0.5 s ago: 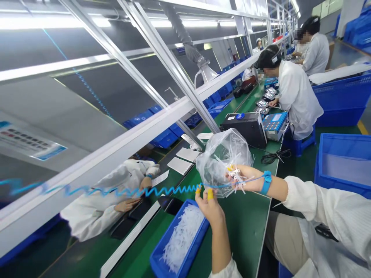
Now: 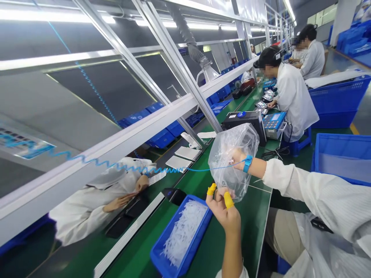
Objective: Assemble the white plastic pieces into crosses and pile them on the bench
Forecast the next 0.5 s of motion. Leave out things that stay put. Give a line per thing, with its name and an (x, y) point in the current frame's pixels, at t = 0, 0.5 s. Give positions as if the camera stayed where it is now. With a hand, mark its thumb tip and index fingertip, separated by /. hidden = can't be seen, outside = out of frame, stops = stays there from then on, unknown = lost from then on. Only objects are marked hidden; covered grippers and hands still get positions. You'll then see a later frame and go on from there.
bunch of white plastic crosses: (231, 160) (223, 161)
left hand: (225, 192)/(213, 188) (214, 193)/(198, 190)

